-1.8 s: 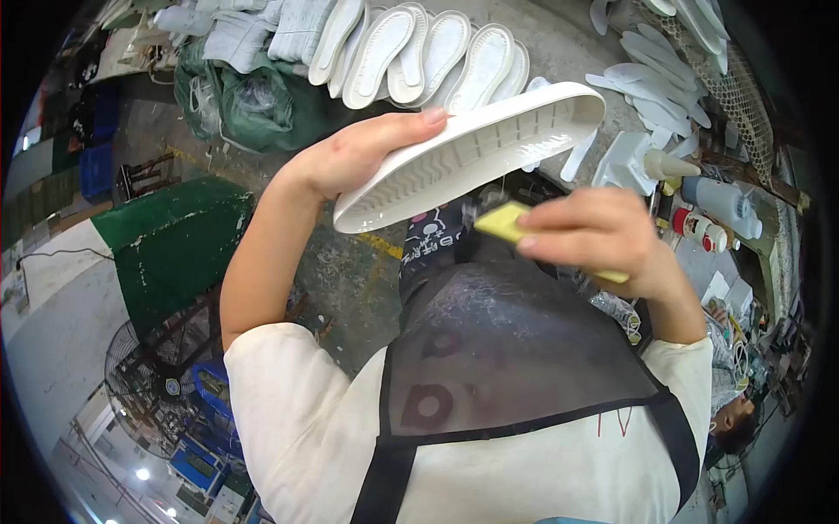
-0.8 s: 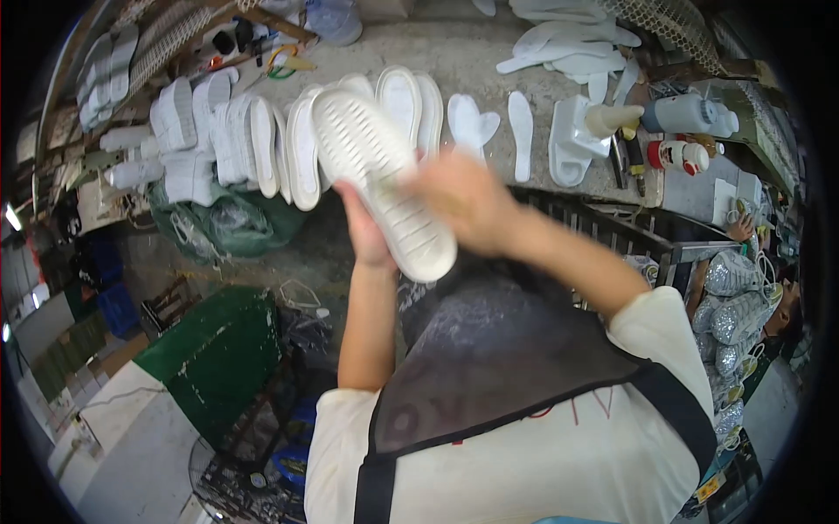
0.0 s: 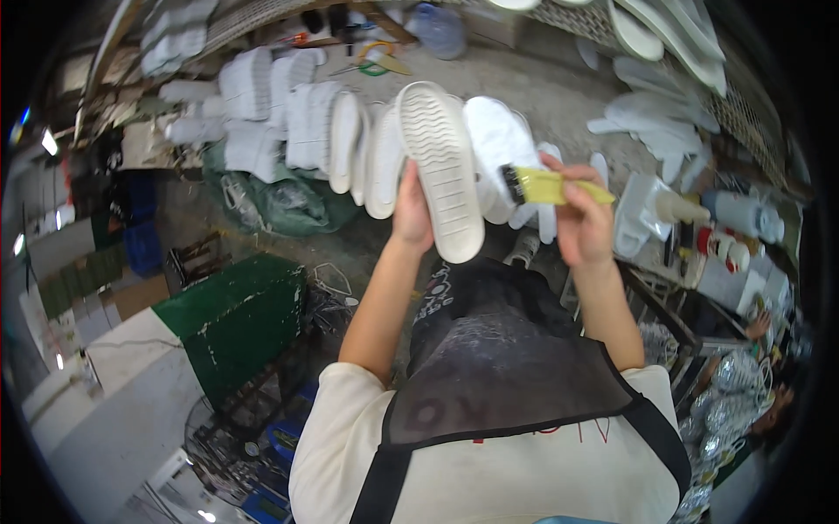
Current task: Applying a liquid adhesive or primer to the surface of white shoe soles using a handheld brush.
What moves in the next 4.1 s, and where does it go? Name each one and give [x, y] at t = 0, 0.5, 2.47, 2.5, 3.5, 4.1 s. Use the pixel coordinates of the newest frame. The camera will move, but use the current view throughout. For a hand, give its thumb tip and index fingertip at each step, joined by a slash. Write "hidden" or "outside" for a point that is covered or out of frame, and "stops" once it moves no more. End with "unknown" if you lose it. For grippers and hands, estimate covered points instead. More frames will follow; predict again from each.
yellow-handled brush: [548, 186] [450, 245] [630, 252] [630, 252] [537, 371] [549, 356]
white shoe sole: [440, 170] [372, 138] hidden hidden [376, 153] [376, 153]
white shoe sole: [634, 26] [634, 26] [511, 215] [506, 230] [484, 267] [558, 281]
thin white insole: [499, 151] [404, 232] hidden hidden [375, 150] [375, 150]
left hand: [408, 160]/[452, 149] [325, 145]/[379, 113] [452, 239]/[461, 196] [470, 265]/[484, 232] [417, 254]/[529, 248] [559, 311]/[564, 289]
right hand: [569, 187]/[564, 172] [462, 239]/[454, 225] [636, 258]/[638, 250] [633, 255]/[635, 247] [557, 370]/[540, 369] [572, 372]/[554, 367]

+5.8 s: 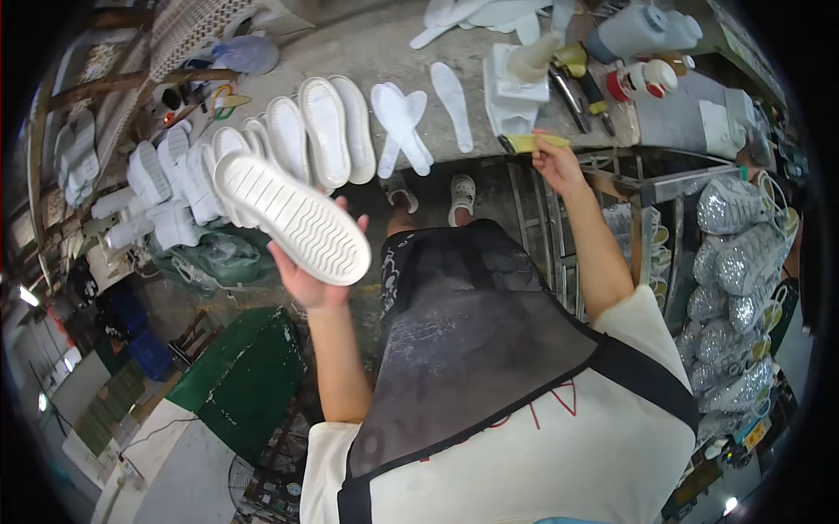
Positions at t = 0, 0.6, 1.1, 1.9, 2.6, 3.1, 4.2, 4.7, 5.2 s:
yellow-handled brush: [531, 143] [339, 270] [318, 298] [323, 231] [368, 222] [452, 10] [238, 191] [246, 144] [252, 166]
white shoe sole: [294, 217] [246, 205] [292, 211] [298, 248] [294, 236] [284, 274] [248, 187] [298, 200] [304, 221]
thin white insole: hidden hidden hidden hidden hidden [489, 16] [264, 242] [290, 194] [295, 216]
left hand: [268, 244]/[297, 194] [224, 233]/[247, 173] [248, 212]/[296, 187] [258, 259]/[313, 230] [256, 257]/[284, 213] [258, 291]/[279, 256] [211, 220]/[238, 166] [295, 201]/[281, 184] [302, 222]/[290, 208]
right hand: [530, 134]/[526, 124] [366, 264]/[332, 272] [353, 299]/[322, 312] [360, 231]/[330, 244] [359, 198]/[358, 199] [448, 15]/[450, 16] [245, 224]/[243, 213] [227, 161]/[219, 145] [240, 153]/[236, 156]

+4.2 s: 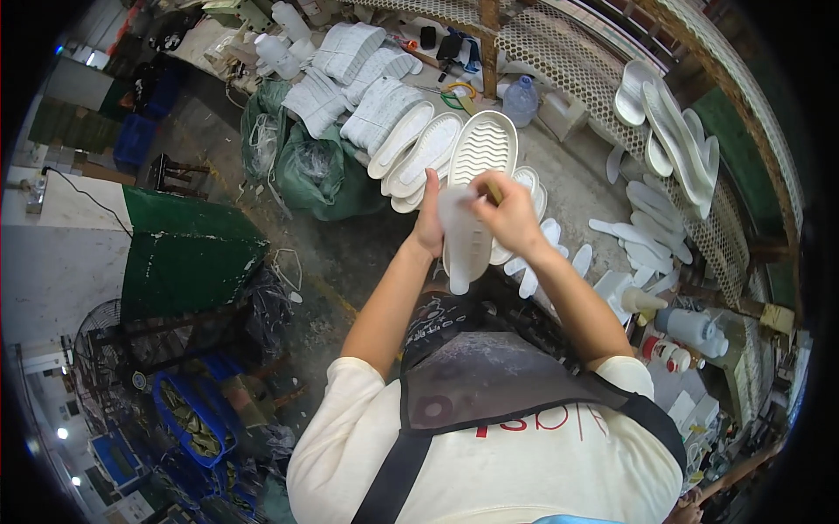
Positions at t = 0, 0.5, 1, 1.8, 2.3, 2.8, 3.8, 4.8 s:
yellow-handled brush: [490, 193] [545, 192] [513, 194] [470, 198] [462, 206] [497, 251] hidden hidden
white shoe sole: [477, 190] [474, 233] [450, 242] [443, 238] [447, 256] [453, 239] [483, 210] [534, 270]
thin white insole: [459, 236] [475, 224] [449, 232] [442, 229] [447, 247] [455, 259] hidden [534, 263]
left hand: [427, 167]/[483, 170] [475, 231]/[474, 209] [451, 242]/[448, 223] [447, 241]/[440, 215] [448, 261]/[447, 231] [462, 236]/[455, 213] [445, 176]/[492, 180] [526, 268]/[531, 247]
right hand: [464, 211]/[471, 203] [525, 180]/[528, 164] [517, 179]/[504, 171] [455, 196]/[457, 186] [459, 204]/[459, 197] [477, 243]/[482, 236] [488, 260]/[468, 245] [570, 222]/[580, 202]

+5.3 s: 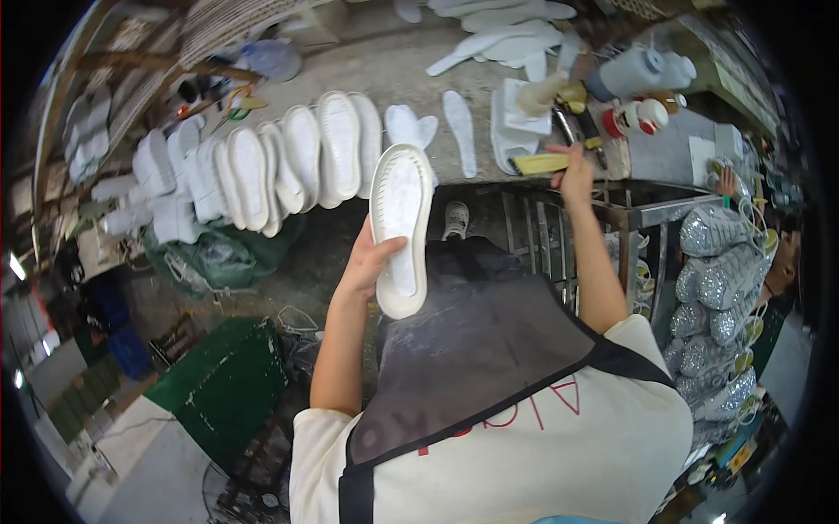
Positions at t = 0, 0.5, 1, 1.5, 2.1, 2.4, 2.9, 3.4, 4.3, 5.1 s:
yellow-handled brush: [541, 164] [528, 165] [381, 151] [320, 169] [462, 145] [543, 174] [503, 173] [386, 276] [282, 327] [426, 207]
white shoe sole: [401, 229] [413, 221] [368, 220] [319, 173] [308, 137] stops
white shoe sole: outside outside outside outside outside [164, 78] [381, 156] [243, 219] [233, 315] [262, 247]
thin white insole: [401, 223] [411, 214] [370, 215] [319, 170] [308, 134] stops
left hand: [402, 238]/[398, 210] [409, 238]/[404, 212] [387, 228]/[372, 194] [308, 162]/[306, 164] outside [145, 122]/[150, 104] [324, 183]/[381, 158] [248, 217]/[297, 164] [234, 281]/[284, 272] [185, 244]/[267, 200]
right hand: [571, 141]/[549, 146] [529, 167]/[528, 158] [395, 155]/[380, 145] [337, 174]/[318, 168] [478, 145]/[474, 132] [545, 170]/[543, 162] [512, 172]/[504, 161] [408, 281]/[380, 276] [306, 341]/[285, 346] [435, 225]/[409, 210]

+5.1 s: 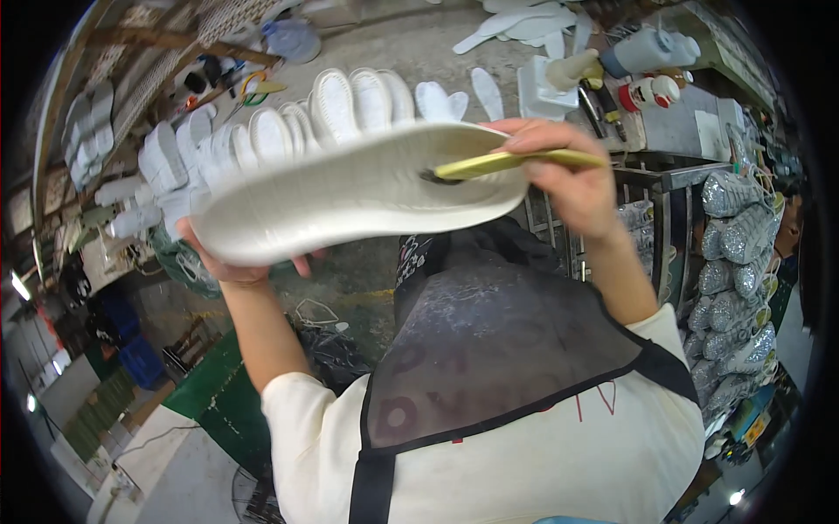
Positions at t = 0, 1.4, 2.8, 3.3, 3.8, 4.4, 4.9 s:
yellow-handled brush: [505, 161] [359, 262] [407, 197] [421, 233] [476, 96] [461, 106] [493, 105]
white shoe sole: [361, 193] [269, 195] [315, 275] [351, 180] [326, 227] [346, 152] [417, 105]
thin white insole: [437, 120] [437, 120] [437, 120] [437, 120] [454, 91] [441, 117] [471, 101]
left hand: [229, 215]/[320, 166] [240, 206]/[290, 142] [213, 270]/[302, 231] [306, 191]/[361, 159] [287, 238]/[319, 206] [303, 155]/[351, 128] [395, 99]/[422, 93]
right hand: [512, 180]/[491, 164] [395, 255]/[361, 261] [451, 204]/[417, 201] [419, 241]/[403, 232] [480, 96]/[479, 89] [474, 101]/[465, 100] [497, 102]/[498, 98]

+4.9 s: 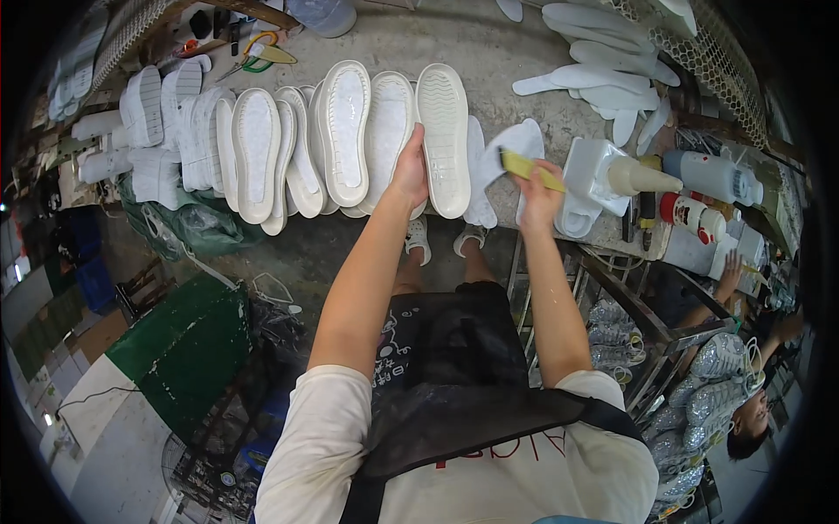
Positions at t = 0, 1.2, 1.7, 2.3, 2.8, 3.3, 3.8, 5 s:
yellow-handled brush: [528, 169] [359, 196] [402, 225] [514, 195] [602, 239] [567, 226] [371, 310] [318, 417]
white shoe sole: [444, 139] [362, 252] [371, 270] [324, 137] [337, 139] [367, 143] hidden hidden
white shoe sole: hidden hidden hidden hidden outside [338, 223] [294, 237] [279, 376]
thin white insole: [506, 152] [350, 252] [367, 267] [324, 133] [338, 134] [368, 139] hidden hidden
left hand: [422, 125]/[455, 127] [343, 286]/[336, 232] [350, 313]/[359, 246] [301, 129]/[294, 128] outside [241, 242]/[327, 158] [266, 276]/[339, 226] [226, 363]/[279, 356]
right hand: [535, 168]/[537, 162] [371, 191]/[362, 184] [406, 217]/[402, 209] [535, 196]/[533, 181] [610, 243]/[610, 231] [571, 228]/[570, 218] [397, 319]/[377, 300] [358, 448]/[337, 440]

